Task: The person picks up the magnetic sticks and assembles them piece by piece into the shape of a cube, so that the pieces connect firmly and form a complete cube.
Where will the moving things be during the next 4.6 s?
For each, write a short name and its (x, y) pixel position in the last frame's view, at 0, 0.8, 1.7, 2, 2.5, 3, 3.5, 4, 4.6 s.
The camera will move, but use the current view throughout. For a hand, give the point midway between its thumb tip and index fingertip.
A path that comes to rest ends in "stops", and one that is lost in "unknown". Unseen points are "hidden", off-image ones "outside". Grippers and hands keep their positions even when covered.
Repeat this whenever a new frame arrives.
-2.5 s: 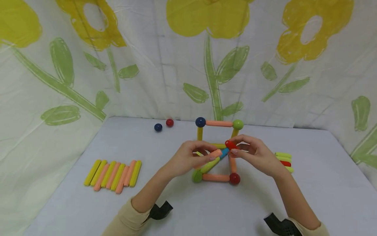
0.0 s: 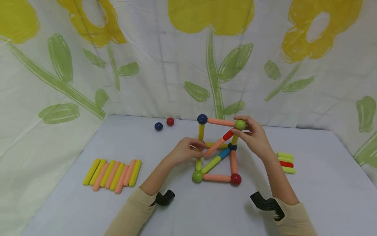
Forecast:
long pink magnetic stick: (214, 147) (214, 146) (212, 139) (212, 140) (213, 140) (212, 140) (219, 138) (226, 138) (226, 138)
short red magnetic stick: (228, 135) (227, 135) (227, 132) (227, 132) (227, 133) (228, 133) (235, 134) (240, 139) (239, 140)
left hand: (203, 152) (205, 147) (202, 144) (202, 144) (201, 144) (193, 169) (189, 167) (183, 151) (139, 162)
right hand: (231, 124) (230, 124) (231, 124) (231, 125) (232, 126) (231, 143) (234, 150) (236, 160) (236, 160)

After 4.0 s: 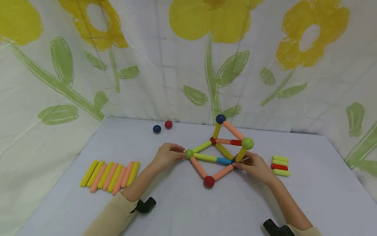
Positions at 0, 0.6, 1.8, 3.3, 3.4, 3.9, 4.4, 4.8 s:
long yellow magnetic stick: (133, 174) (133, 175) (176, 151) (189, 144) stops
dark blue magnetic ball: (157, 129) (157, 129) (157, 129) (156, 127) (156, 128) (157, 127) (180, 123) (189, 131)
left hand: (181, 153) (137, 163) (174, 148) (157, 123) (157, 125) (156, 125) (179, 121) (188, 129)

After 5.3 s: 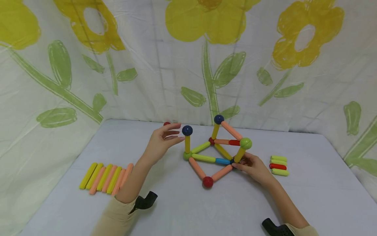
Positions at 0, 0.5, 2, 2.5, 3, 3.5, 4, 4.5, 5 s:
long pink magnetic stick: (127, 175) (127, 175) (157, 153) (177, 114) (189, 113) (200, 118) (206, 123) stops
left hand: (179, 132) (142, 155) (158, 145) (173, 105) (188, 104) (199, 118) (203, 123) (202, 124) (179, 130)

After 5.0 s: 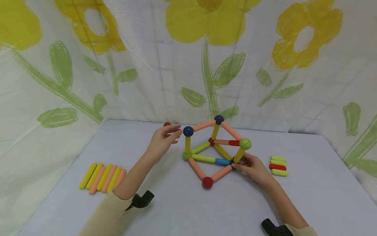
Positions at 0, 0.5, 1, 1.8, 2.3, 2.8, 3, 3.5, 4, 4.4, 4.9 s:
long yellow magnetic stick: (188, 145) (188, 144) (192, 139) stops
dark blue magnetic ball: (188, 131) (188, 130) (194, 126) stops
long pink magnetic stick: (120, 180) (120, 180) (120, 180) (119, 183) (131, 187) (140, 182) (149, 176) (182, 166) (200, 169) (205, 175) (208, 177)
short lime magnetic stick: (278, 158) (278, 158) (278, 158) (278, 158) (277, 158) (280, 155) (279, 148) (269, 141) (255, 151) (236, 165) (231, 169)
left hand: (179, 130) (177, 149) (175, 146) (121, 172) (135, 186) (143, 179) (154, 171) (187, 163) (204, 166) (209, 172) (211, 174)
right hand: (232, 162) (232, 166) (232, 171) (277, 152) (277, 157) (278, 154) (277, 147) (269, 142) (253, 152) (234, 166) (228, 170)

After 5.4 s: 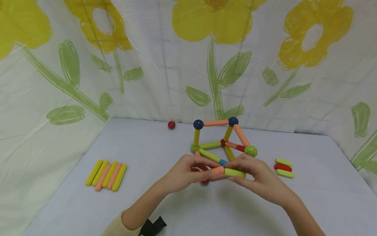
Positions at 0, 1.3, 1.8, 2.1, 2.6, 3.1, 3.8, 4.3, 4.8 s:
long pink magnetic stick: (211, 174) (203, 160) (212, 150) (214, 148) (214, 148) (210, 145) (209, 143) (207, 139) (207, 140)
short lime magnetic stick: (235, 173) (218, 145) (222, 133) (226, 132) (226, 132) (224, 131) stops
left hand: (214, 170) (207, 156) (214, 145) (217, 143) (209, 154) (201, 151) (199, 147) stops
right hand: (226, 174) (249, 145) (239, 120) (232, 119) stops

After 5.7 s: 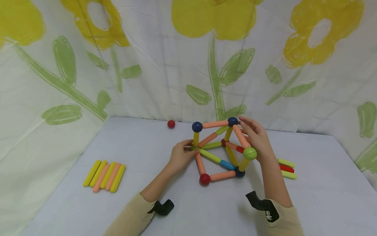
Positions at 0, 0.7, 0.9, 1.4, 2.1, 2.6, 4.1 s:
long yellow magnetic stick: (118, 178) (118, 178) (118, 178) (123, 179) (131, 181) (144, 176) (198, 163)
left hand: (194, 146) (194, 152) (193, 151) (143, 159) (133, 178) (148, 172) (176, 125)
right hand: (238, 120) (237, 161) (236, 164) (236, 167) (238, 172) stops

